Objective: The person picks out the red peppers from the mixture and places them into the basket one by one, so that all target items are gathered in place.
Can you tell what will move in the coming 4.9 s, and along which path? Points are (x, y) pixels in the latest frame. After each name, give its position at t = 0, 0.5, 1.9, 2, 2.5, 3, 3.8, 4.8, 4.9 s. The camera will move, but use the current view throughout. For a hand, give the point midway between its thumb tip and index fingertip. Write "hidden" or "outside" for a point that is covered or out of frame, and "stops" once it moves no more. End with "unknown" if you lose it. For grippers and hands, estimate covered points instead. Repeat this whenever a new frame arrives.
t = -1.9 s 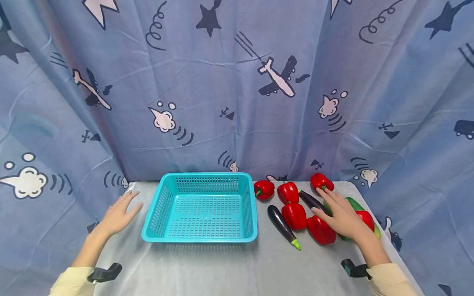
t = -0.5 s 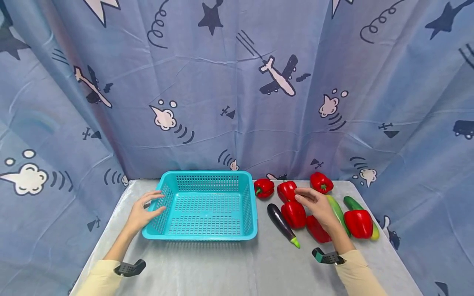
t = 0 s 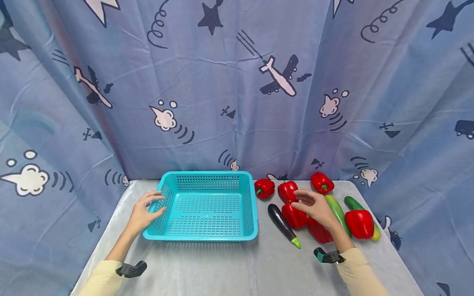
red bell pepper: (294, 216) (294, 216) (294, 214) (294, 214) (295, 211) (294, 205) (281, 202) (238, 186) (234, 185)
right hand: (301, 198) (302, 204) (298, 208) (298, 208) (301, 204) (303, 199) (293, 194) (248, 181) (244, 180)

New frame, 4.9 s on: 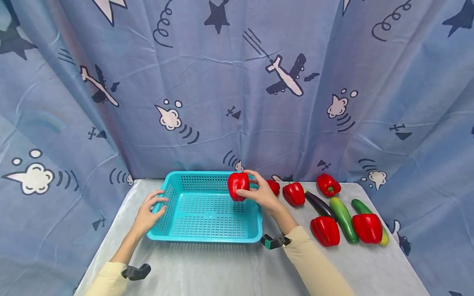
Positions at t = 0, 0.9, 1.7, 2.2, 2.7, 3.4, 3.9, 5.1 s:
red bell pepper: (238, 186) (208, 194) (206, 199) stops
right hand: (249, 181) (219, 187) (216, 194) (214, 195) (216, 191) (227, 185) (241, 191) (301, 198)

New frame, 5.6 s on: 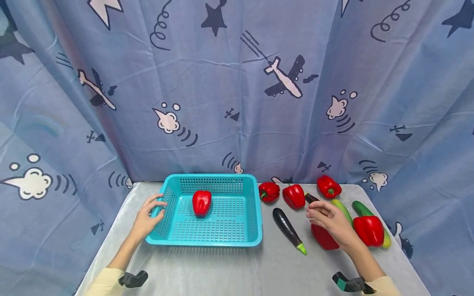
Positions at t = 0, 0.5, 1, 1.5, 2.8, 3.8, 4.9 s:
red bell pepper: (324, 235) (324, 235) (324, 235) (324, 235) (324, 229) (303, 210) (279, 196)
right hand: (316, 209) (328, 209) (332, 213) (329, 223) (329, 221) (315, 201) (291, 187)

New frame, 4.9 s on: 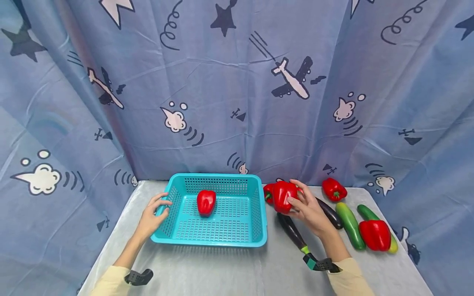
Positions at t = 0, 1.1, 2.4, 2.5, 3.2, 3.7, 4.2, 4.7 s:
red bell pepper: (285, 197) (240, 193) (225, 198) stops
right hand: (297, 189) (251, 187) (235, 192) (235, 193) (236, 196) (237, 198) (236, 196) (238, 192)

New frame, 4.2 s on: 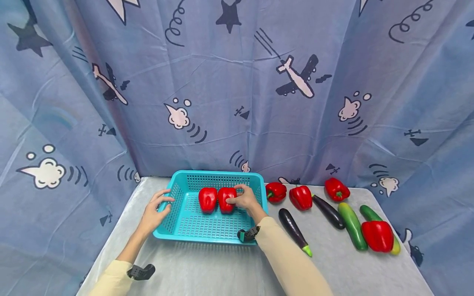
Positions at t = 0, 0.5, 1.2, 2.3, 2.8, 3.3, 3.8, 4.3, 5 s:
right hand: (238, 194) (240, 190) (250, 187) (291, 203) (324, 211) (353, 212) (375, 211) (378, 219) (377, 225)

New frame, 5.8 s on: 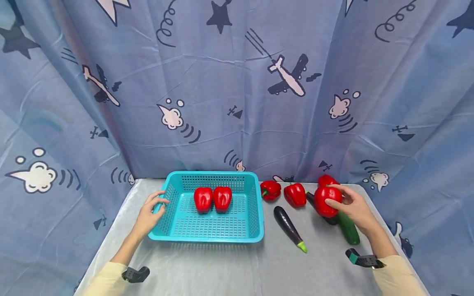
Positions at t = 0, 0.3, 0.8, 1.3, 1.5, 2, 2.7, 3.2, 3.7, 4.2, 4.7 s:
red bell pepper: (328, 201) (305, 195) (285, 190) (265, 189) (259, 189) (248, 190) (243, 190) (243, 189) (243, 189) (243, 189) (240, 198)
right hand: (335, 192) (313, 188) (292, 183) (272, 183) (266, 183) (256, 183) (250, 184) stops

